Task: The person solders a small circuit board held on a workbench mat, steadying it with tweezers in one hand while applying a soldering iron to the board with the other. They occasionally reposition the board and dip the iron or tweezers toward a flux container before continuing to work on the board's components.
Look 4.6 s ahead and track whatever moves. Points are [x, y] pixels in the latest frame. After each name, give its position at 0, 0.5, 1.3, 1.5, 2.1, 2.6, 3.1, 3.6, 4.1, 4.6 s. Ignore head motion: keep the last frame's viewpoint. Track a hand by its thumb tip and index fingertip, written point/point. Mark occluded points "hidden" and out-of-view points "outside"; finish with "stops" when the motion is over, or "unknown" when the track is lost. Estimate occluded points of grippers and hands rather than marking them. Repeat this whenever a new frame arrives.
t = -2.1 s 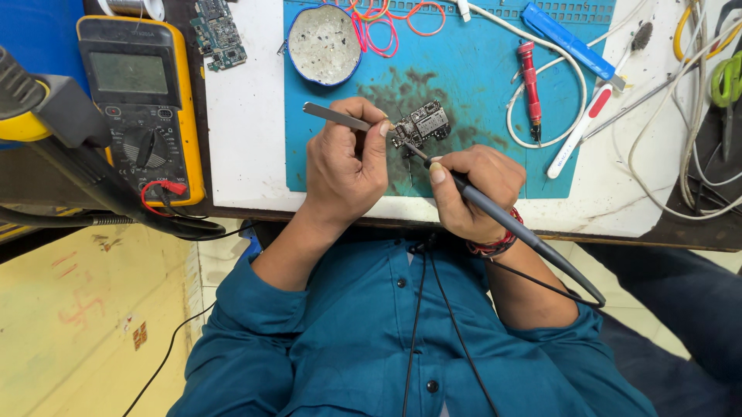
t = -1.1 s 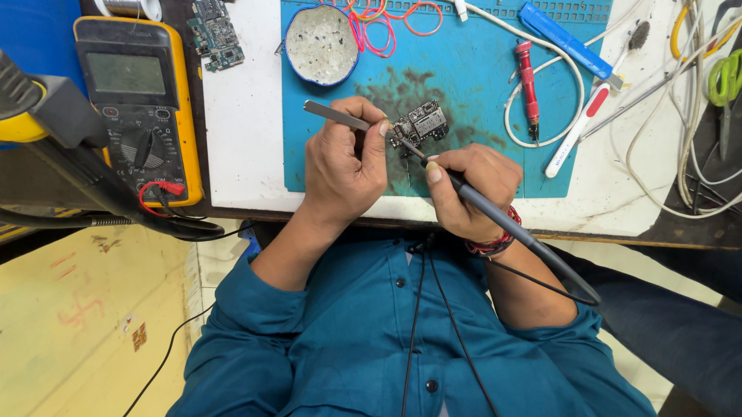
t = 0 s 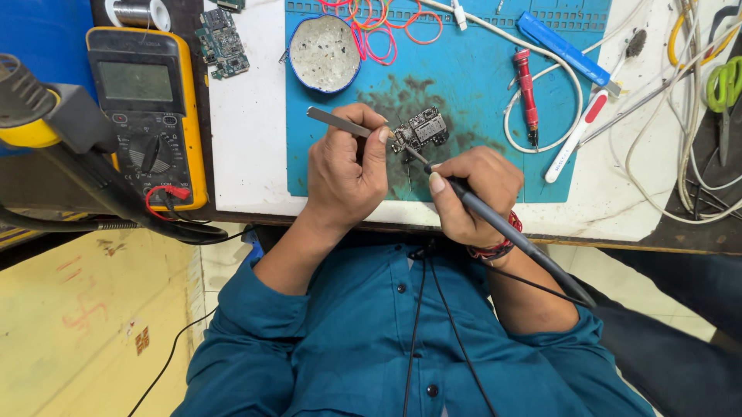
grey soldering iron: [488, 214] [486, 213] [484, 214] [483, 214] [483, 214] [485, 214] [483, 215] [487, 216] [436, 184] [437, 182]
right hand: [437, 175]/[442, 171] [433, 174]/[441, 171] [432, 175]/[439, 171] [432, 175]/[438, 170] [432, 173]/[439, 171] [432, 175]/[438, 170] [431, 175]/[437, 171] [435, 173]/[441, 169] [411, 163]/[422, 125] [431, 150]/[428, 117]

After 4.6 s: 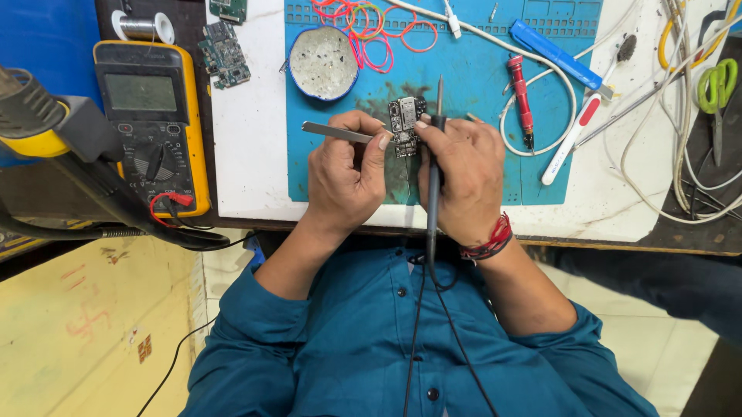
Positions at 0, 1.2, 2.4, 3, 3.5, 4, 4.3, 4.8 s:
metal tweezers: [347, 136] [365, 140] stops
grey soldering iron: [435, 185] [499, 216] [494, 215] [492, 215] [491, 214] [481, 206] [491, 206] [497, 210]
small black circuit board: [407, 124] [401, 139] stops
left hand: [385, 133]/[374, 122] [402, 143]/[389, 139] [402, 144]/[387, 138] [401, 143]/[388, 139] [402, 144]/[387, 138] [400, 142]/[389, 139] [398, 140]/[388, 138] [397, 140]/[386, 134]
right hand: [428, 154]/[425, 122] [451, 178]/[455, 174] [445, 177]/[448, 173] [444, 175]/[447, 172] [444, 174]/[448, 172] [442, 168]/[455, 158] [444, 171]/[457, 160] [449, 171]/[456, 174]

